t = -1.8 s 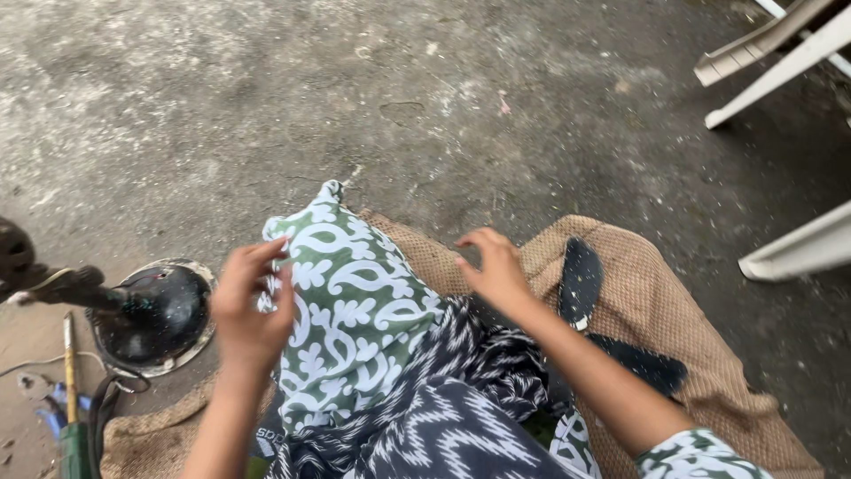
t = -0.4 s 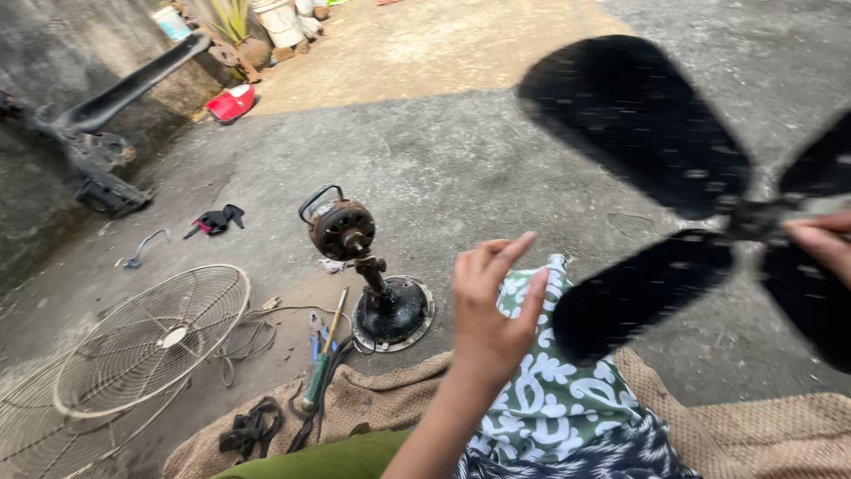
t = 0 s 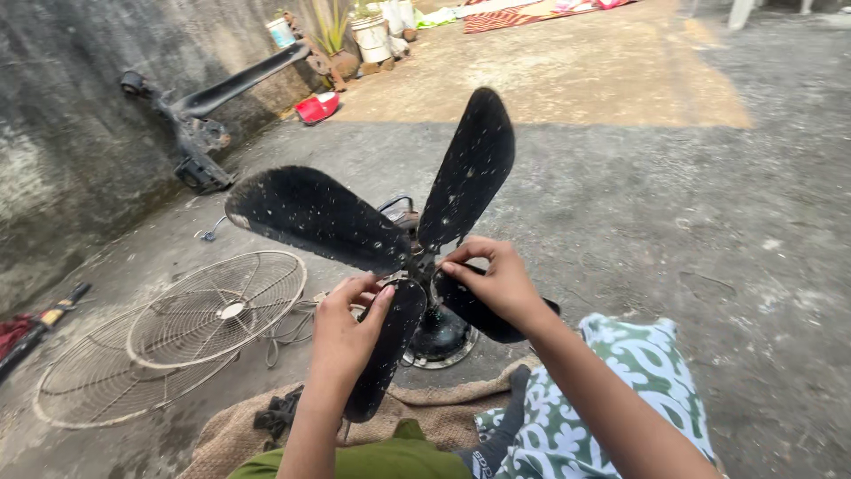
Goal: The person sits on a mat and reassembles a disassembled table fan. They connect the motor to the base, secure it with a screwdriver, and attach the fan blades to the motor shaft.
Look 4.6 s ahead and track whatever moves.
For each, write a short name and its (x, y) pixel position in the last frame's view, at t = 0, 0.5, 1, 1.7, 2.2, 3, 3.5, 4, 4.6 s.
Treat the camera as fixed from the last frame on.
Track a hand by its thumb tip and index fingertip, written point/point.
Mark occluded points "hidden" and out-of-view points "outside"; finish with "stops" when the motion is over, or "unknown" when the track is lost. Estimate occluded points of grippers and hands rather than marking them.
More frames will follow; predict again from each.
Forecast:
four-blade metal fan propeller: (420, 263) (418, 278) (409, 253) (400, 247) (395, 241) (402, 244) (390, 242) (386, 237) (400, 230)
rusty fan motor on black base: (428, 299) (428, 299) (428, 299) (428, 299) (428, 299) (428, 299) (428, 299) (428, 299) (393, 238)
left hand: (388, 289)/(378, 275) (408, 308)/(398, 306) (414, 300)/(405, 289) (408, 301)/(404, 290) (410, 298)/(400, 284) (395, 293)/(394, 287) (393, 294)/(391, 290) (393, 292)/(390, 279) (415, 285)/(355, 233)
right hand: (446, 267)/(446, 263) (448, 296)/(446, 289) (442, 288)/(437, 283) (440, 285)/(436, 283) (442, 285)/(438, 284) (443, 301)/(445, 298) (440, 299)/(440, 292) (437, 298)/(436, 267) (419, 292)/(420, 227)

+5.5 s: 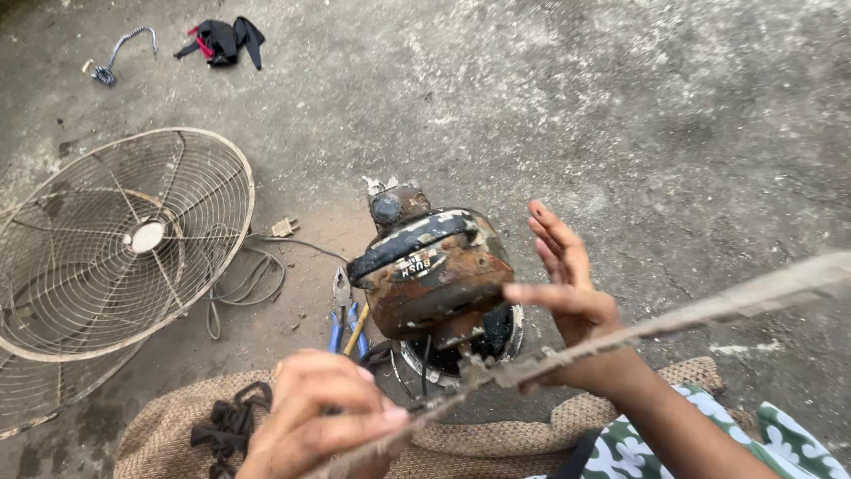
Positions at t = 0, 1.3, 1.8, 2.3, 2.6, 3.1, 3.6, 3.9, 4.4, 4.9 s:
four-blade metal fan propeller: (489, 374) (474, 318) (484, 368) (518, 376) (551, 331) (586, 275) (557, 299) (573, 280) (556, 292) (577, 285)
rusty fan motor on black base: (433, 282) (433, 282) (433, 282) (433, 282) (439, 292) (426, 267) (442, 270) (438, 270) (458, 265) (458, 269)
left hand: (411, 438)/(399, 415) (412, 401)/(389, 371) (423, 470)/(385, 443) (365, 355)/(330, 225) (415, 341)/(414, 251) (422, 339)/(400, 264) (429, 340)/(400, 265) (426, 337)/(394, 260) (438, 335)/(408, 262) (439, 334)/(414, 256)
right hand: (513, 397)/(508, 298) (510, 328)/(513, 250) (493, 408)/(622, 346) (491, 410)/(615, 319) (537, 378)/(582, 279) (605, 286)/(580, 267) (591, 286)/(548, 298) (579, 253)/(554, 288) (609, 344)/(570, 297) (640, 301)/(595, 289)

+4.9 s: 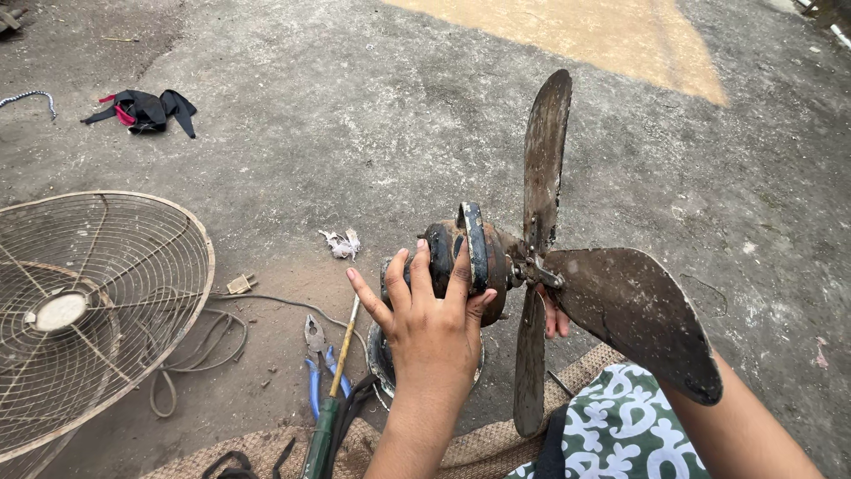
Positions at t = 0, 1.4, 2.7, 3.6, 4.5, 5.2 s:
four-blade metal fan propeller: (537, 270) (517, 282) stops
rusty fan motor on black base: (460, 273) (435, 289) stops
left hand: (487, 293)/(464, 246) (277, 207)/(301, 162) (318, 213)/(332, 180) (347, 371)/(331, 329) (304, 460)/(289, 444) outside/(191, 466)
right hand: (581, 262)/(546, 273) (639, 233)/(598, 186) (526, 230)/(531, 200) (767, 363)/(687, 264) outside outside

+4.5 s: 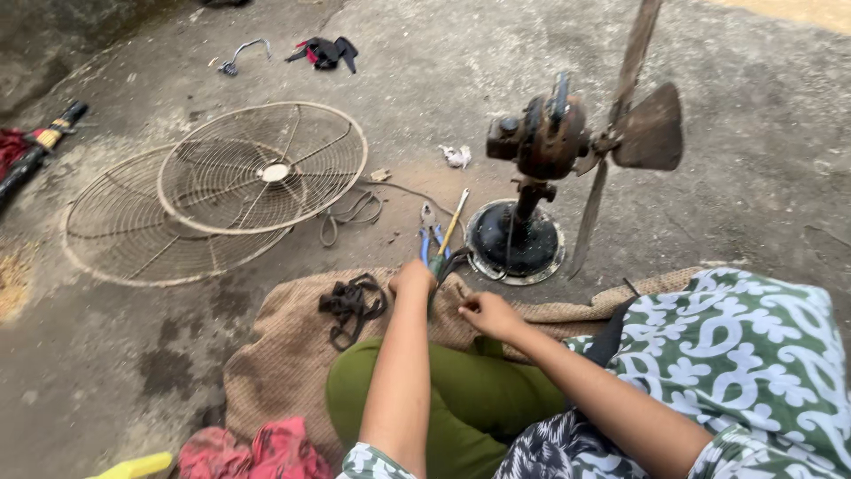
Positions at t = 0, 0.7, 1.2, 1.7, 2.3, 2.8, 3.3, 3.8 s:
green-handled screwdriver: (447, 239) (447, 239) (447, 239) (447, 239) (394, 256) stops
left hand: (426, 279)/(417, 271) (377, 249)/(367, 240) (322, 236)/(300, 223) (383, 272)/(375, 269) (371, 288)/(366, 292) (409, 294)/(408, 281) (404, 294)/(404, 289) (359, 286)/(337, 275)
right hand: (460, 311)/(463, 307) (420, 311)/(412, 298) (385, 281)/(377, 270) (445, 303)/(420, 281) (471, 305)/(459, 289) (474, 315)/(466, 309) (485, 339)/(473, 337) (482, 325)/(467, 309)

